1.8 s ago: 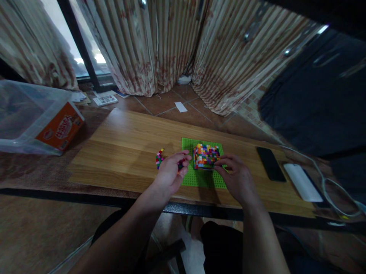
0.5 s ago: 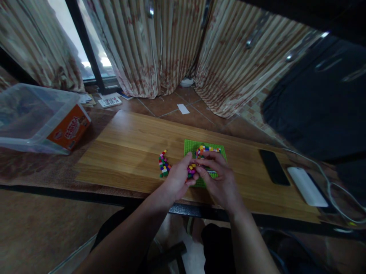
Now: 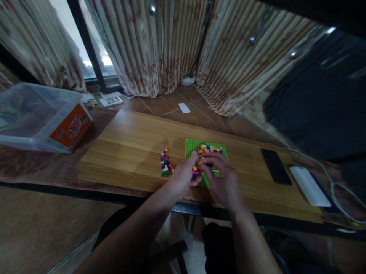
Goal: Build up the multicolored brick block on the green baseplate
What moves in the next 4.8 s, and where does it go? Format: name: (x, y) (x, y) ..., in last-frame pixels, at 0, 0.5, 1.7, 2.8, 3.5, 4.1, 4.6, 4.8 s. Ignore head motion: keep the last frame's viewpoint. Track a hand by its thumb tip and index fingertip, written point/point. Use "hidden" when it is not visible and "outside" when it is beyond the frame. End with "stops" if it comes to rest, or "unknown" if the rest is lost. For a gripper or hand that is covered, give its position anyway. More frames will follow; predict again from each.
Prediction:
handful of small colored bricks: (195, 171) hidden (188, 167) hidden hidden (184, 163) (184, 167) (186, 167)
left hand: (197, 150)/(203, 164) (192, 166)/(195, 160) (191, 157)/(198, 157) (212, 166)/(212, 166) (209, 160)/(209, 165) (188, 157)/(190, 153) (189, 153)/(193, 155) (191, 150)/(194, 155)
right hand: (203, 165)/(200, 164) (223, 162)/(220, 160) (217, 166)/(216, 168) (207, 167)/(204, 168) (212, 166)/(209, 163) (215, 167)/(213, 167) stops

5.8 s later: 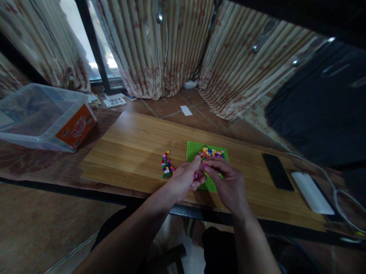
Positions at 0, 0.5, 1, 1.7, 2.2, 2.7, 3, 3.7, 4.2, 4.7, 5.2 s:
handful of small colored bricks: (197, 175) (187, 167) (188, 168) (189, 168) (192, 170) (195, 173) (194, 172) (192, 170) (187, 168) (188, 168) (191, 169)
small pink brick: (205, 166) (212, 166) (212, 168) (212, 170) hidden hidden hidden hidden hidden hidden hidden
left hand: (202, 154)/(206, 174) (189, 161)/(193, 157) (193, 157)/(196, 160) (193, 161)/(198, 160) (199, 159)/(198, 166) (203, 158)/(201, 173) (207, 160)/(204, 173) (197, 157)/(203, 165) (192, 165)/(195, 157) (193, 161)/(197, 158) (197, 156)/(199, 164)
right hand: (207, 167)/(204, 166) (214, 169)/(213, 168) (214, 167)/(213, 169) (215, 168)/(213, 170) (219, 166)/(217, 166) (207, 167)/(204, 162) (206, 168)/(198, 164) (214, 166)/(211, 166) (213, 168)/(210, 169) stops

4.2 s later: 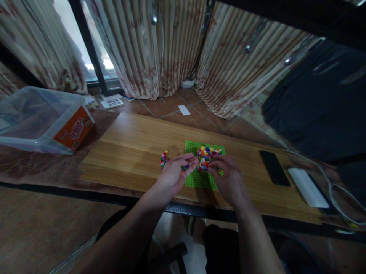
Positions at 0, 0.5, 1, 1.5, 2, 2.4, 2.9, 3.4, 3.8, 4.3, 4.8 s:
handful of small colored bricks: (185, 167) (187, 167) (189, 168) (191, 169) (188, 168) (186, 167) hidden hidden hidden (194, 168) hidden
left hand: (190, 164)/(193, 156) (191, 160)/(195, 157) (195, 154)/(197, 162) (199, 163)/(201, 163) (207, 165)/(202, 168) (191, 157)/(194, 160) (192, 161)/(196, 159) (196, 158)/(192, 165) (194, 159)/(197, 160) (196, 161)/(200, 160) (204, 159)/(204, 161)
right hand: (210, 166)/(208, 167) (210, 165)/(209, 168) (209, 165)/(209, 167) (205, 166)/(201, 163) (204, 168)/(199, 165) (212, 164)/(209, 164) (207, 167)/(205, 168) (208, 166)/(207, 170) (208, 164)/(207, 169) (205, 164)/(200, 162) (205, 165)/(201, 164)

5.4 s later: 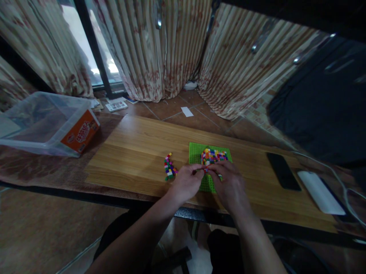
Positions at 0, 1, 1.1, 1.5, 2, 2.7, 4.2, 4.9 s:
handful of small colored bricks: hidden hidden hidden hidden hidden hidden (191, 156) (142, 144)
right hand: (210, 169)/(207, 170) (210, 169)/(206, 170) (210, 169)/(206, 170) (213, 169)/(210, 170) (213, 168)/(212, 170) (221, 154)/(220, 147) (221, 157)/(220, 158) (155, 171)/(167, 149)

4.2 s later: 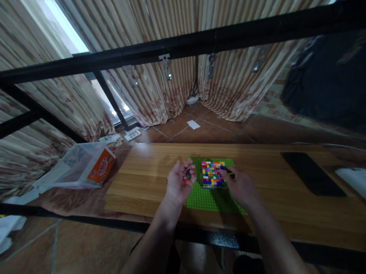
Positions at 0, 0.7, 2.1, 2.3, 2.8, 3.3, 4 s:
handful of small colored bricks: (188, 174) (143, 171) (155, 176) (140, 176) hidden hidden (170, 180)
left hand: (181, 162)/(191, 162) (137, 161)/(139, 158) (156, 168)/(155, 165) (143, 167)/(143, 167) (135, 184)/(135, 184) (147, 175)/(146, 181) (166, 170)/(168, 167)
right hand: (221, 170)/(223, 169) (158, 192)/(167, 170) (167, 175)/(171, 177) (166, 174)/(171, 178) (163, 176)/(170, 181) (171, 160)/(176, 173) (168, 157)/(167, 169)

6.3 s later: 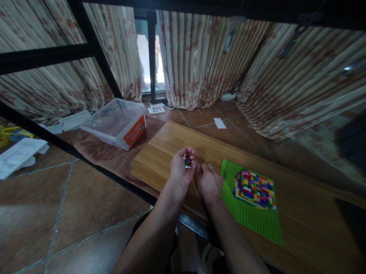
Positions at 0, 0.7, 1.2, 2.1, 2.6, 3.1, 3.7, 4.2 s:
handful of small colored bricks: (187, 161) (192, 164) (211, 172) (184, 157) (191, 163) (205, 170) (213, 173) (222, 175)
small yellow, white and purple bricks: hidden (205, 181) (205, 181) (205, 181) (207, 175) (209, 168) (221, 169) (232, 170)
left hand: (189, 151)/(189, 150) (194, 156)/(195, 155) (210, 159)/(217, 159) (181, 146)/(183, 148) (191, 153)/(192, 153) (208, 160)/(210, 160) (232, 166)/(228, 175) (228, 169)/(228, 172)
right hand: (197, 166)/(200, 173) (222, 152)/(216, 166) (227, 150)/(222, 163) (206, 171)/(207, 167) (205, 178)/(205, 178) (210, 173)/(209, 161) (230, 173)/(222, 164) (254, 172)/(249, 165)

